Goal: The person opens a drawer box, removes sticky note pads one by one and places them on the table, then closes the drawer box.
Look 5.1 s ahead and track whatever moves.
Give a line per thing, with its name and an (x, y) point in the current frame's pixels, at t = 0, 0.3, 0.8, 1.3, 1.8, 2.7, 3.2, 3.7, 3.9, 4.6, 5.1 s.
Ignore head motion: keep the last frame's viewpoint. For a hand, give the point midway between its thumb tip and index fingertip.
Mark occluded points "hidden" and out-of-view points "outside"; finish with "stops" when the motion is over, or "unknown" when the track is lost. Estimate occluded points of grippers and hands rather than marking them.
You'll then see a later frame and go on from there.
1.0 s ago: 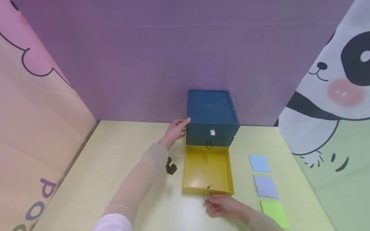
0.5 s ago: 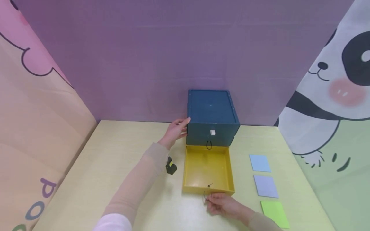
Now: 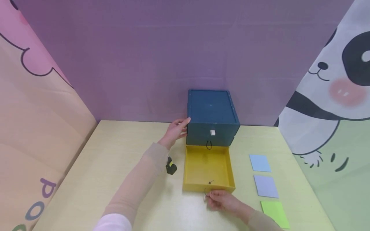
yellow plastic drawer: (209, 169) (209, 168) (209, 166) (208, 164) (208, 163) (208, 162) (207, 162) (207, 161) (207, 160) stops
right hand: (208, 196) (208, 193) (208, 187) (207, 184) (206, 181) (206, 179) (206, 178) (206, 174) (206, 174) (207, 170) (207, 167)

